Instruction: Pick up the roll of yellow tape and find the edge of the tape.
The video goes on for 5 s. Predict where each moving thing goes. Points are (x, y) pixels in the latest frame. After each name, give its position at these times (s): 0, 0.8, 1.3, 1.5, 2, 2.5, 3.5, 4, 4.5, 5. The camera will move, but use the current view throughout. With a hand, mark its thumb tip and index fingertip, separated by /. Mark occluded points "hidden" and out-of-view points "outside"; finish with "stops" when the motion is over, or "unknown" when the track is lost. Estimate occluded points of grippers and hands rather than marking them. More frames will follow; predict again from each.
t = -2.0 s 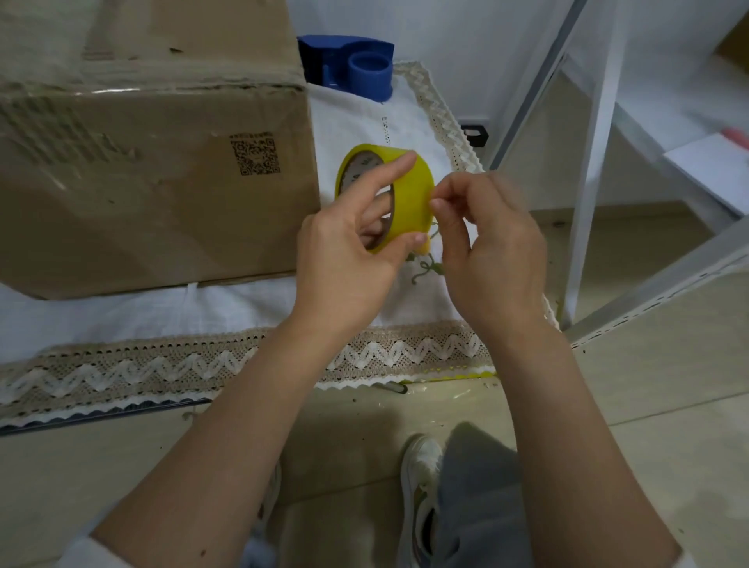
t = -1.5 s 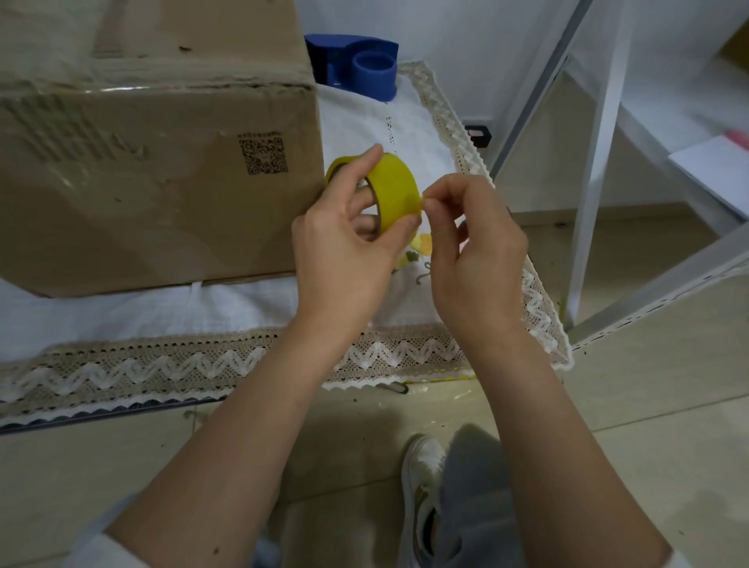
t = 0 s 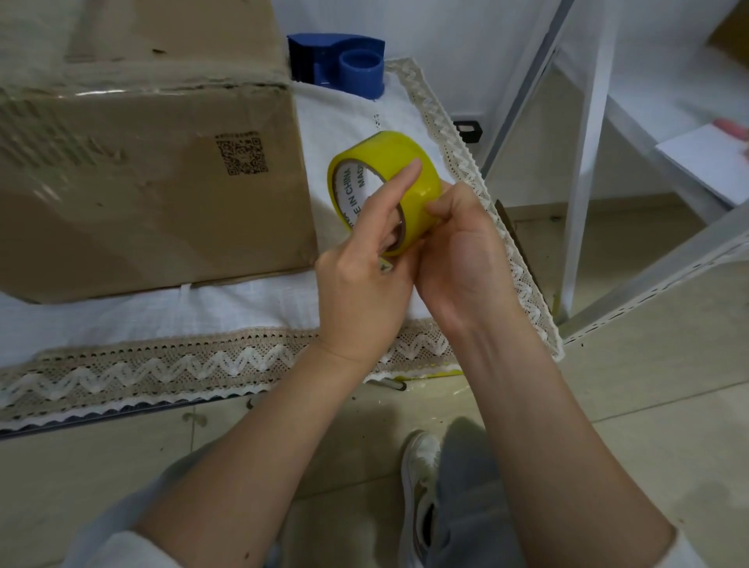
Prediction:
left hand: (413, 243)/(402, 166) (417, 243)/(403, 164) (419, 231)/(369, 144) (415, 232)/(373, 141) (415, 243)/(394, 158) (414, 248)/(397, 158) (409, 241)/(392, 151) (410, 251)/(390, 162) (417, 250)/(391, 153) (411, 238)/(373, 154)
right hand: (416, 206)/(401, 199) (412, 226)/(403, 186) (425, 209)/(427, 153) (420, 195)/(421, 173) (437, 189)/(436, 183) (431, 194)/(425, 177) (421, 200)/(422, 183) (426, 193)/(422, 197) (430, 201)/(427, 181) (429, 191)/(427, 197)

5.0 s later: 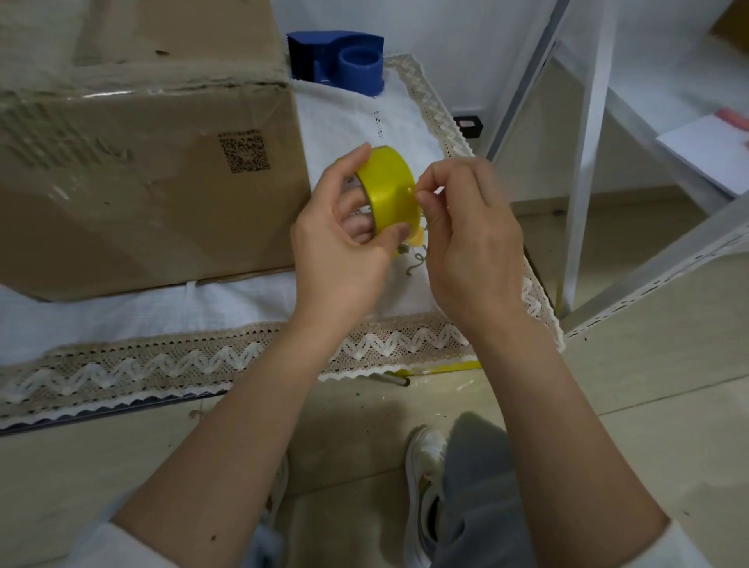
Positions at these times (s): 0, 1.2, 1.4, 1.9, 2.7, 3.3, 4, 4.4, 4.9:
roll of yellow tape: (383, 197) (382, 212) (381, 212) (379, 207) (384, 203) (388, 208) (402, 215) (405, 211) (403, 202)
left hand: (411, 232)/(373, 150) (402, 200)/(409, 201) (401, 200)/(409, 199) (401, 202)/(405, 201) (407, 211)/(400, 165) (400, 217)/(398, 172) (412, 228)/(393, 162) (417, 228)/(394, 158) (409, 231)/(386, 157)
right hand: (429, 186)/(426, 192) (448, 221)/(415, 211) (433, 215)/(407, 180) (417, 201)/(415, 179) (427, 190)/(419, 186) (430, 187)/(422, 181) (435, 182)/(455, 141) (434, 186)/(458, 146) (430, 188)/(468, 141)

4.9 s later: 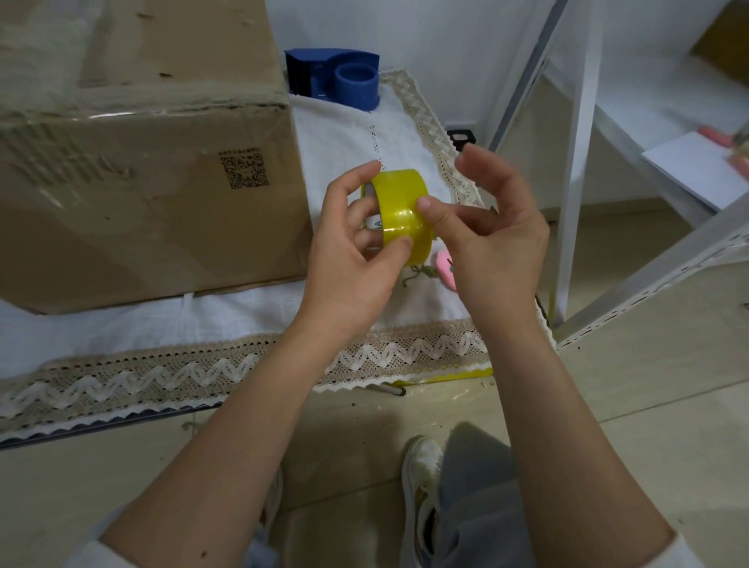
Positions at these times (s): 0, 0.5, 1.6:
roll of yellow tape: (399, 217) (401, 209) (348, 141)
left hand: (405, 244)/(382, 172) (414, 237)/(368, 173) (396, 286)/(379, 230)
right hand: (425, 203)/(461, 158) (407, 214)/(410, 216) (367, 163)/(351, 138)

